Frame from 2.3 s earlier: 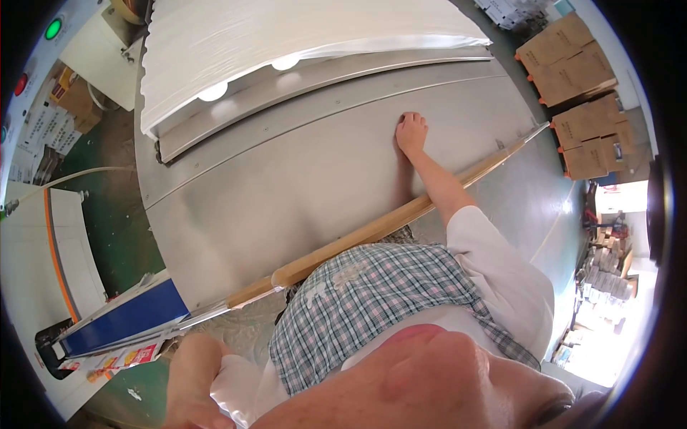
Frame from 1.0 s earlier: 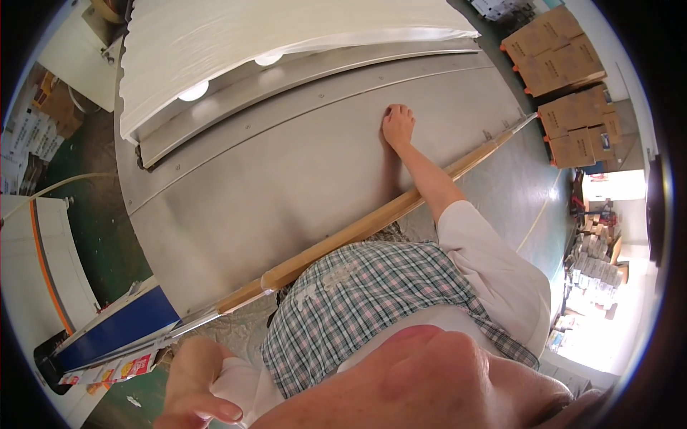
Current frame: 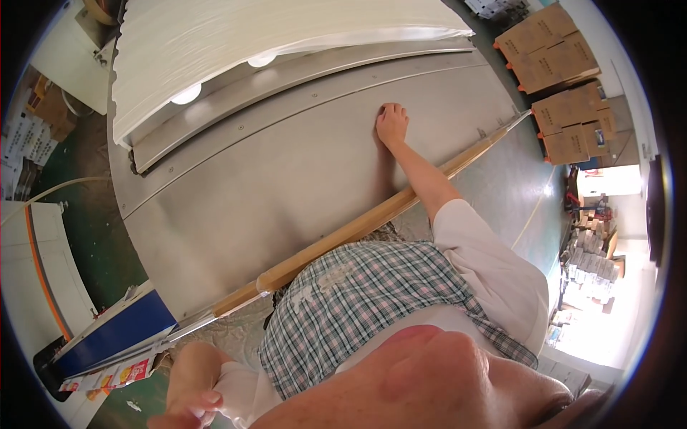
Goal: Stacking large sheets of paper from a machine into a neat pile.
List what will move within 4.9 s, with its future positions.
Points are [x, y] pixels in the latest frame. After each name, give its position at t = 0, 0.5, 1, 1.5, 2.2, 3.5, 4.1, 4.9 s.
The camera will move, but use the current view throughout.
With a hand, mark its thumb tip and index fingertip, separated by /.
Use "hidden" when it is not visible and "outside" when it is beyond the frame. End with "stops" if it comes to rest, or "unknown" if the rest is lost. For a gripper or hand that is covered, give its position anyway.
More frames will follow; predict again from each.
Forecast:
long bundle of white paper sheets: hidden hidden hidden hidden hidden [247, 62] [263, 55] [317, 46]

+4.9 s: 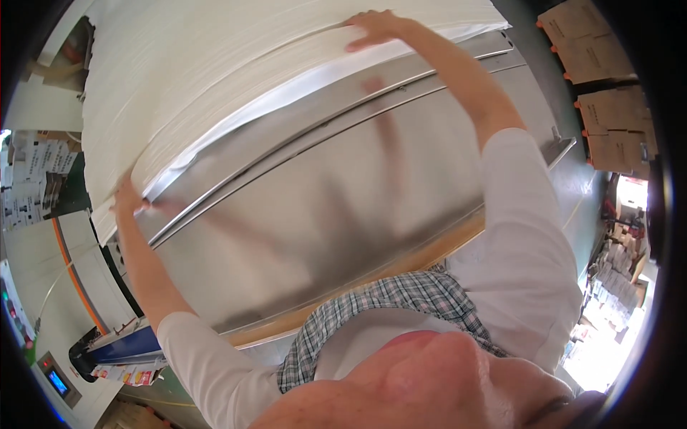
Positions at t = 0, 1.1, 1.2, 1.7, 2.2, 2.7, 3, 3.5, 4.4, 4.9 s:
long bundle of white paper sheets: [263, 80] [340, 70] [334, 78] [360, 233] [352, 239] [335, 206] [330, 208] [276, 234] [236, 264] [287, 254]
left hand: [146, 208]/[128, 173] [110, 210]/[91, 195] [111, 216]/[91, 202] [185, 312]/[169, 301] [192, 329]/[181, 303] [177, 267]/[177, 256] [317, 256]/[311, 243] [218, 269]/[210, 263] [169, 249]/[166, 248] [164, 301]/[166, 306]
right hand: [353, 50]/[348, 24] [530, 39]/[526, 19] [533, 43]/[529, 24] [534, 132]/[531, 116] [533, 134]/[521, 119] [518, 99]/[505, 93] [438, 111]/[430, 98] [306, 221]/[295, 222] [237, 271]/[224, 273] [378, 190]/[365, 183]

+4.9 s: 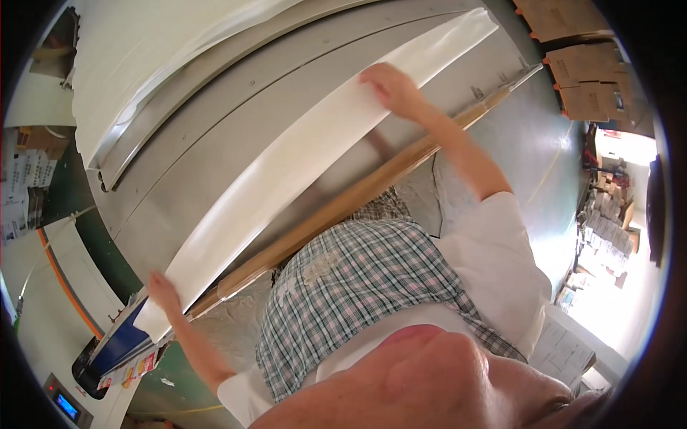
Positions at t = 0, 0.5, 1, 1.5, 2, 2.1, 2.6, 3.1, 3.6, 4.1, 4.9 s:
long bundle of white paper sheets: [295, 159] [337, 108] [342, 105] [313, 132] [261, 208] [236, 228] [186, 276] [78, 353] stops
left hand: [156, 269]/[159, 275] [179, 223]/[170, 226] [190, 213]/[180, 219] [190, 221]/[180, 226] [214, 257]/[198, 253] [213, 257]/[197, 256] [215, 261]/[206, 252] outside [83, 242]/[85, 227] [111, 141]/[114, 139] [89, 196]/[92, 188]
right hand: [378, 86]/[366, 80] [458, 35]/[452, 28] [466, 21]/[463, 21] [442, 17]/[439, 17] [413, 76]/[400, 73] [393, 91]/[381, 88] [268, 183]/[260, 175] [320, 68]/[317, 57] [329, 72]/[326, 59] stops

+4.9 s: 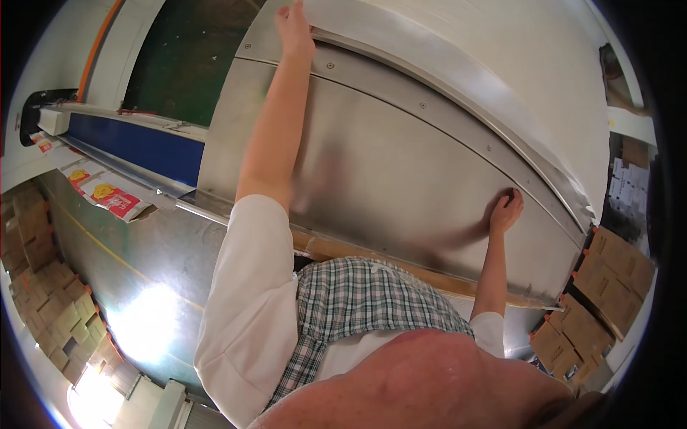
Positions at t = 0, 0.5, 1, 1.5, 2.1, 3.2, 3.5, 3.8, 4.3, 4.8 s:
long bundle of white paper sheets: [472, 70] [463, 63] [457, 61] [471, 63] [476, 75] [528, 131] [530, 136] [539, 144] [535, 200] [477, 248]
left hand: [292, 1]/outside outside outside [443, 38]/[424, 16] [418, 65]/[430, 32] [316, 31]/outside [309, 32]/outside [319, 19]/outside [339, 66]/[354, 28] [297, 194]/[307, 167]
right hand: [507, 197]/[514, 190] [508, 201]/[515, 194] [508, 201]/[515, 193] [505, 200]/[513, 192] [441, 29]/[439, 26] [583, 212]/[587, 189] [582, 210]/[590, 196] [589, 216]/[598, 206] [584, 256]/[592, 249] [543, 281]/[550, 271]

